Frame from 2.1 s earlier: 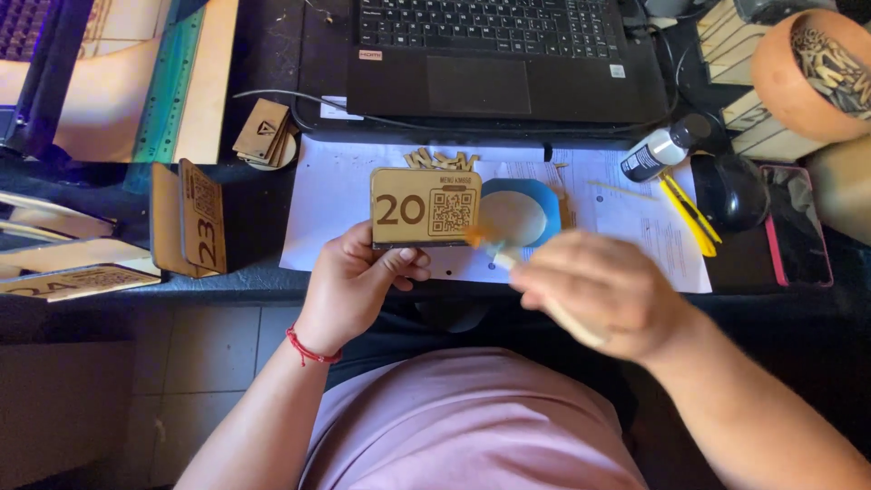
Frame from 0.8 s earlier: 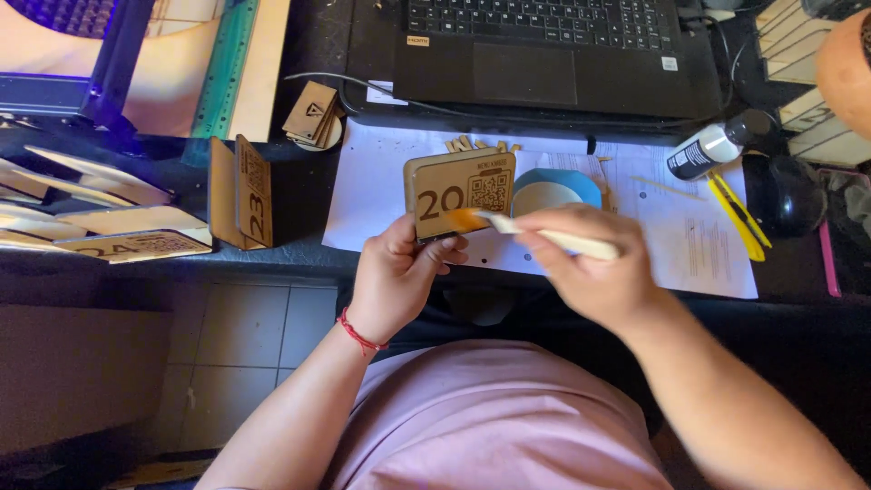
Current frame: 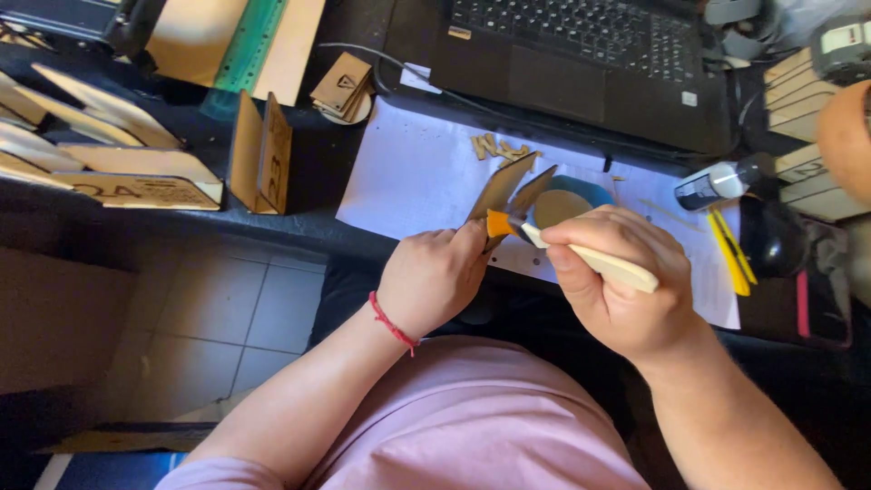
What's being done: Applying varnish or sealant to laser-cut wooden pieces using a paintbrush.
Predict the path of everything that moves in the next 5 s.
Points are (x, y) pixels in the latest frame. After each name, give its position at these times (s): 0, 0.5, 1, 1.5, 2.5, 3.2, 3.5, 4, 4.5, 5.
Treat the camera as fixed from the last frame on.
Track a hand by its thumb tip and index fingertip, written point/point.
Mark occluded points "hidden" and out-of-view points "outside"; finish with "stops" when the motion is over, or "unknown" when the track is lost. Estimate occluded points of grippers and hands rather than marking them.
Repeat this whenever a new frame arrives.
flat paintbrush with cream handle and orange bristles: (572, 249) (722, 258) (705, 275) (656, 275) (770, 331) (630, 323) (665, 278) (658, 262) (647, 272) (678, 247)
wooden stand engraved with 20 and a QR code: (506, 201) (524, 206) (536, 211) (542, 208) (517, 233) (534, 212) (527, 207) (518, 198) (528, 197) (531, 198)
left hand: (490, 246)/(471, 248) (496, 241)/(500, 234) (507, 261)/(498, 237) (512, 261)/(514, 250) (490, 279)/(495, 277) (495, 265)/(510, 250) (507, 263)/(509, 240) (498, 256)/(509, 237) (511, 256)/(515, 232) (517, 252)/(517, 238)
right hand: (556, 247)/(553, 235) (716, 245)/(704, 225) (714, 273)/(701, 249) (660, 271)/(646, 254) (785, 347)/(746, 315) (621, 321)/(612, 298) (655, 270)/(654, 259) (651, 252)/(648, 246) (636, 265)/(634, 252) (672, 241)/(671, 231)

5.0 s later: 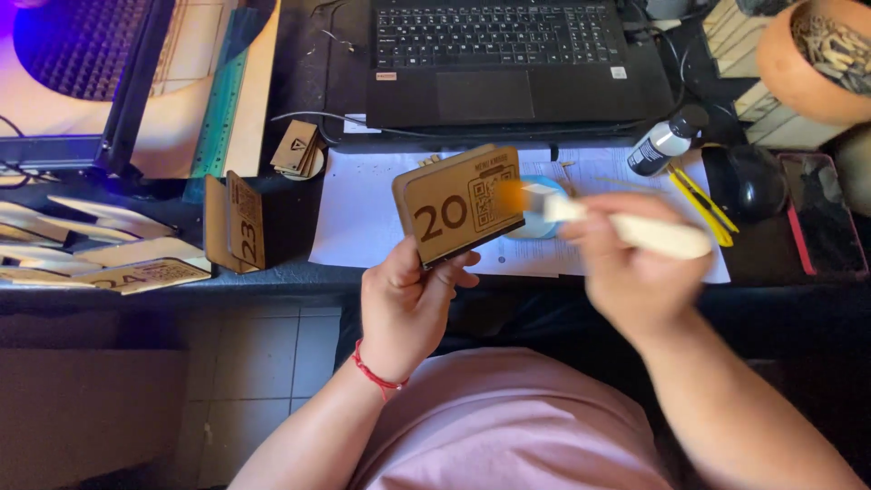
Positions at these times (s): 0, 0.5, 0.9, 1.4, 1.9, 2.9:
flat paintbrush with cream handle and orange bristles: (599, 218) (609, 193) (574, 205) (598, 264) (703, 215) (756, 275)
wooden stand engraved with 20 and a QR code: (459, 206) (459, 206) (474, 205) (479, 206) (487, 210) (485, 219)
left hand: (459, 256)/(457, 244) (459, 257)/(458, 238) (465, 261)/(468, 250) (454, 255)/(458, 251) (443, 263)/(463, 244) (469, 274)/(474, 269)
right hand: (590, 214)/(590, 204) (601, 184)/(596, 179) (568, 198)/(561, 192) (577, 252)/(568, 244) (708, 198)/(686, 195) (788, 275)/(767, 248)

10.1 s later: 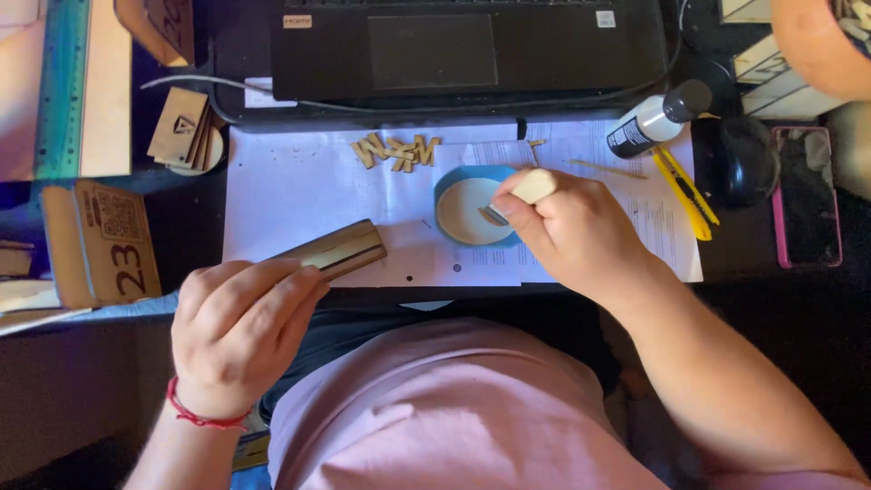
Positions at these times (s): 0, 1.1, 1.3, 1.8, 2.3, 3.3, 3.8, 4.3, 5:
flat paintbrush with cream handle and orange bristles: (517, 199) (616, 182) (621, 231) (457, 321) (458, 336) (537, 292) (577, 276) (572, 382) (568, 291)
wooden stand engraved with KM 686: (324, 257) (322, 241) (334, 246) (393, 268) (391, 268) (374, 263) (376, 282) (375, 296) (382, 280)
left hand: (325, 283)/(311, 272) (327, 318)/(305, 277) (340, 305)/(332, 288) (366, 327)/(376, 317) (356, 326)/(372, 315) (337, 327)/(358, 311) (371, 339)/(358, 331) (371, 349)/(370, 365) (400, 337)/(377, 337)
right hand: (503, 204)/(502, 201) (654, 178)/(624, 173) (670, 237)/(631, 222) (446, 330)/(431, 317) (444, 339)/(430, 323) (512, 302)/(497, 287) (552, 279)/(537, 262) (532, 415)/(482, 350) (541, 288)/(530, 269)

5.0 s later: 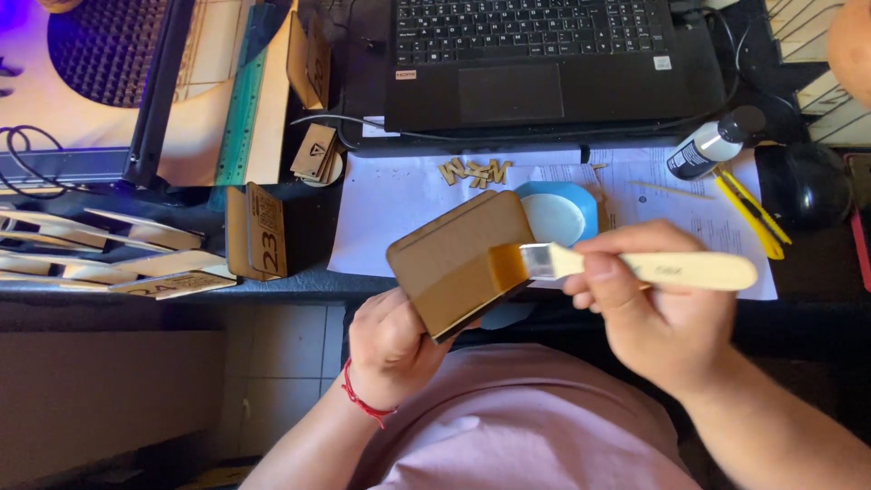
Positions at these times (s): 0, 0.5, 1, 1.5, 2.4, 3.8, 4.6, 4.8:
flat paintbrush with cream handle and orange bristles: (619, 267) (637, 315) (660, 256) (651, 358) (563, 207) (533, 217) (526, 217) (491, 223)
wooden stand engraved with KM 686: (460, 263) (468, 275) (473, 269) (469, 275) (395, 253) (447, 228) (451, 235) (452, 236)
left hand: (472, 312)/(454, 308) (471, 322)/(451, 315) (474, 322)/(457, 309) (462, 328)/(461, 325) (394, 284)/(383, 310) (443, 280)/(422, 269) (442, 282)/(433, 265) (444, 282)/(435, 262)
right hand: (595, 263)/(586, 251) (618, 310)/(606, 290) (619, 258)/(618, 240) (615, 358)/(595, 328) (556, 199)/(553, 207) (520, 224)/(512, 210) (506, 214)/(495, 212) (479, 220)/(470, 221)

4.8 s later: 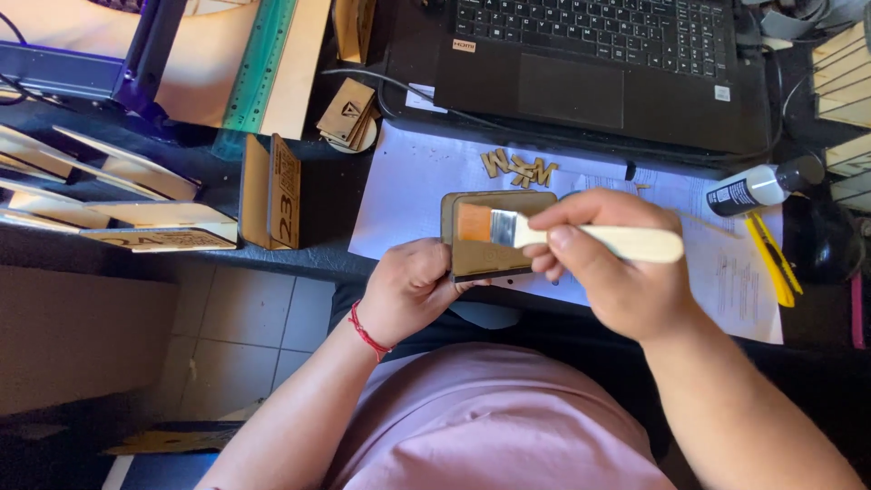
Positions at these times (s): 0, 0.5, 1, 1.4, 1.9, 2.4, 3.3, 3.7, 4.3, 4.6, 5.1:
flat paintbrush with cream handle and orange bristles: (569, 234) (593, 224) (623, 234) (612, 228) (625, 250) (717, 231) (685, 325) (637, 388) (696, 463) (799, 414) (670, 397)
wooden stand engraved with KM 686: (498, 235) (500, 234) (501, 237) (494, 238) (494, 248) (491, 263) (499, 277) (519, 281) (532, 293) (532, 274) (543, 270)
left hand: (481, 283)/(475, 260) (482, 284)/(473, 260) (482, 284)/(467, 268) (480, 287)/(473, 268) (468, 293)/(468, 284) (451, 282)/(443, 274) (483, 316)/(476, 313) (487, 321)/(496, 329) (494, 321)/(506, 334) (498, 330)/(510, 319) (504, 324)/(520, 321)
right hand: (558, 229)/(541, 227) (576, 223)/(560, 217) (604, 228)/(590, 223) (599, 225)/(583, 220) (617, 246)/(597, 240) (754, 229)/(688, 218) (655, 328)/(654, 291) (618, 405)/(616, 360) (671, 483)/(652, 430) (813, 489)/(787, 444) (686, 407)/(650, 381)

